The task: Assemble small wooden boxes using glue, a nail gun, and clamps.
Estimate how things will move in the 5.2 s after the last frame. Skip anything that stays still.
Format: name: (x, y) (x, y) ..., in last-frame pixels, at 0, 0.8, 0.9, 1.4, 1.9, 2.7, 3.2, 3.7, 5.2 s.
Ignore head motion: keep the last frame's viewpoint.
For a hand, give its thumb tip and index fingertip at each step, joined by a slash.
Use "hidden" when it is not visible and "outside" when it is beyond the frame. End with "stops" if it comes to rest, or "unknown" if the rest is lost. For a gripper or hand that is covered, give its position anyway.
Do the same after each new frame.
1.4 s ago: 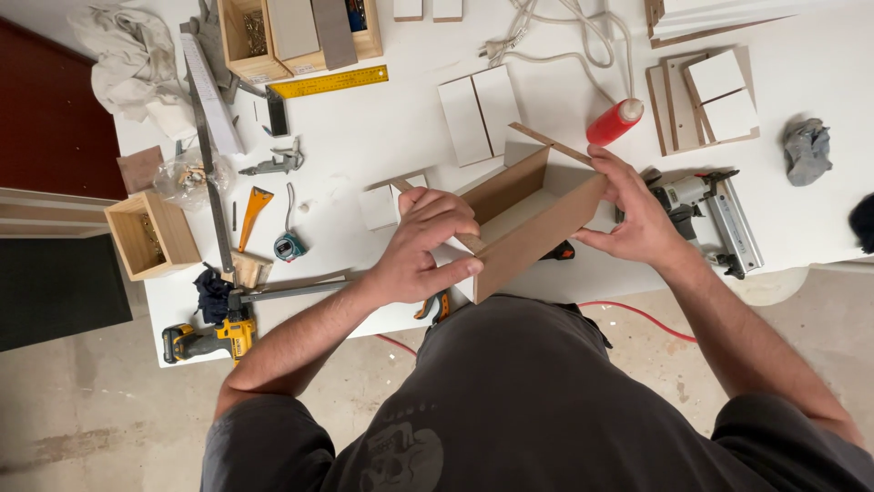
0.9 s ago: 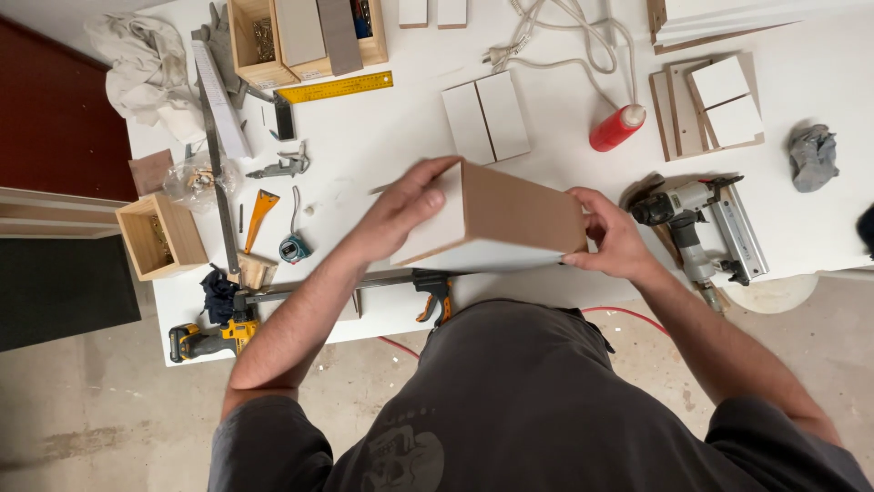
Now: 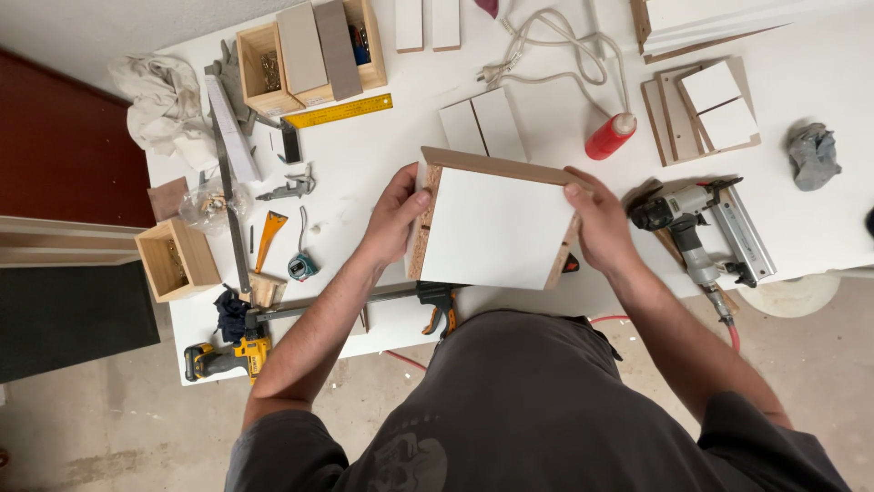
small white and brown wooden box: (492, 221) (487, 206) (488, 209) (504, 201) (507, 200) (497, 199) (498, 201) (494, 204) (554, 210)
claw hammer with wooden handle: (658, 230) (658, 230) (658, 230) (658, 230) (683, 234) (652, 249) (572, 260) (572, 264) (642, 272)
left hand: (432, 195)/(436, 161) (503, 216)/(478, 157) (513, 222)/(492, 162) (529, 229)/(518, 165) (517, 234)/(502, 170) (540, 231)/(510, 168) (539, 230)/(512, 161) (541, 231)/(512, 161) (528, 213)/(495, 147)
right hand: (557, 183)/(561, 172) (514, 232)/(519, 221) (530, 247)/(536, 231) (550, 274)/(553, 269) (669, 243)/(693, 217) (637, 245)/(649, 249) (566, 254)/(585, 258) (564, 257)/(585, 257) (637, 218)/(618, 161)

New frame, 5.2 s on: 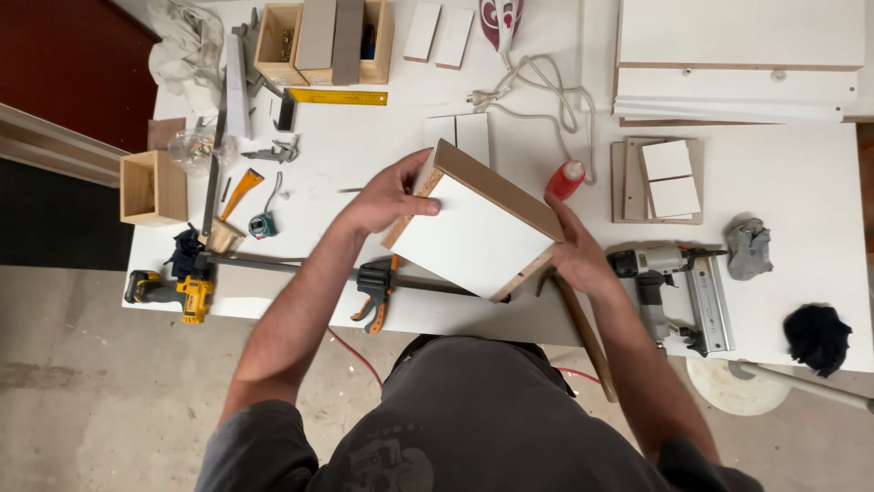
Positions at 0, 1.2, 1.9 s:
small white and brown wooden box: (475, 223) (455, 216) (471, 238)
left hand: (440, 214)/(434, 152) (401, 266)/(408, 169) (436, 272)/(433, 218)
right hand: (549, 251)/(552, 199) (503, 267)/(532, 195) (501, 262)/(513, 211)

